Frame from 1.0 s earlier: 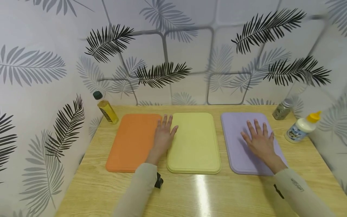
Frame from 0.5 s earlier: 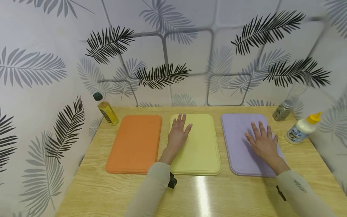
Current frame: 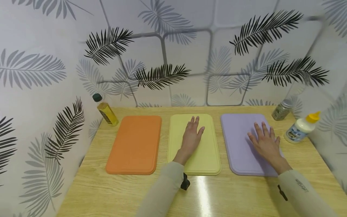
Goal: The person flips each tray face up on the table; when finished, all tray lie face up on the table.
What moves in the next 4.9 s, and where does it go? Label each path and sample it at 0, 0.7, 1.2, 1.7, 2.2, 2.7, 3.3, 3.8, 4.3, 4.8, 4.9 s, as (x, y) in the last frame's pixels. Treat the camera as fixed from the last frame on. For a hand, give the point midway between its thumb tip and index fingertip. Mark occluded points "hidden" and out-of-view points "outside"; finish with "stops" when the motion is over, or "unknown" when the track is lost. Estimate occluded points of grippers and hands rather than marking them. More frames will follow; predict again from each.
left hand: (200, 121) (217, 125) (227, 130) (229, 134) (228, 140) (228, 142) (230, 141) (228, 143) (229, 139) stops
right hand: (247, 126) (250, 128) (251, 129) (252, 132) (252, 133) (253, 132) (260, 127) (269, 124) (270, 123) (270, 120) (269, 119)

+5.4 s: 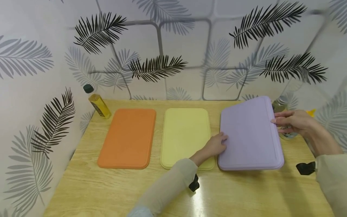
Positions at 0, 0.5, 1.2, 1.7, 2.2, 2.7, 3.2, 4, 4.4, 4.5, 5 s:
purple tray: (249, 135) (248, 132) (250, 130) (247, 128) (245, 125) (245, 123) (243, 123) (241, 124) (244, 127) stops
left hand: (222, 138) (229, 148) (236, 157) (239, 153) (241, 143) (247, 138) (247, 135) (240, 136) (233, 132) (232, 132) (227, 127)
right hand: (263, 117) (262, 113) (258, 107) (251, 104) (241, 100) (240, 100) (236, 100) (235, 104) (257, 131) (256, 133) (249, 139)

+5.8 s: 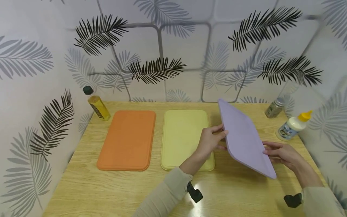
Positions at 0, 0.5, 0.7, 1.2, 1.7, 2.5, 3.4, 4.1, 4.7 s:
purple tray: (243, 137) (244, 144) (245, 144) (246, 143) (248, 140) stops
left hand: (223, 127) (217, 131) (216, 132) (217, 134) (218, 134) (218, 137) (220, 134) (185, 128) (173, 130)
right hand: (254, 144) (259, 145) (259, 145) (262, 143) (266, 137) (266, 138) unknown

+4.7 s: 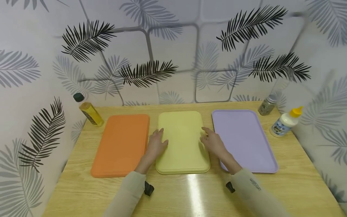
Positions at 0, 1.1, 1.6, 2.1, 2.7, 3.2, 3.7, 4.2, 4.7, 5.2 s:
left hand: (167, 132) (167, 133) (167, 133) (166, 134) (165, 133) (165, 139) (171, 154) (171, 165) stops
right hand: (202, 131) (196, 132) (197, 132) (200, 132) (201, 128) (201, 126) (202, 125) (203, 124) (203, 122) (200, 116)

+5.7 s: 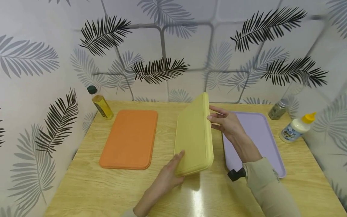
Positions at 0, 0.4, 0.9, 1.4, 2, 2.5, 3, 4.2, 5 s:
yellow tray: (194, 136) (194, 131) (192, 125) (194, 125) (194, 128) (186, 129) (181, 131) (185, 151) (191, 140)
left hand: (183, 160) (184, 157) (188, 150) (193, 152) (190, 148) (176, 143) (161, 139) (160, 137) (167, 130)
right hand: (206, 111) (202, 107) (196, 102) (196, 104) (198, 114) (199, 132) (198, 139) (210, 147) (213, 136)

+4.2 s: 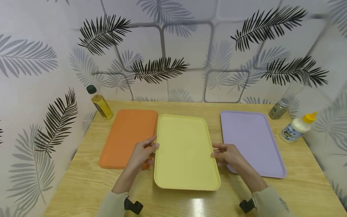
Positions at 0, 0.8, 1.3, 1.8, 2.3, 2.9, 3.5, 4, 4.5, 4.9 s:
yellow tray: (185, 151) (191, 140) stops
left hand: (160, 137) (167, 130) (169, 130) (168, 130) (169, 131) (167, 130) (127, 124) (120, 127) stops
right hand: (210, 146) (213, 136) (213, 134) (213, 134) (213, 134) (213, 133) (200, 123) (169, 128) (149, 129) (148, 133)

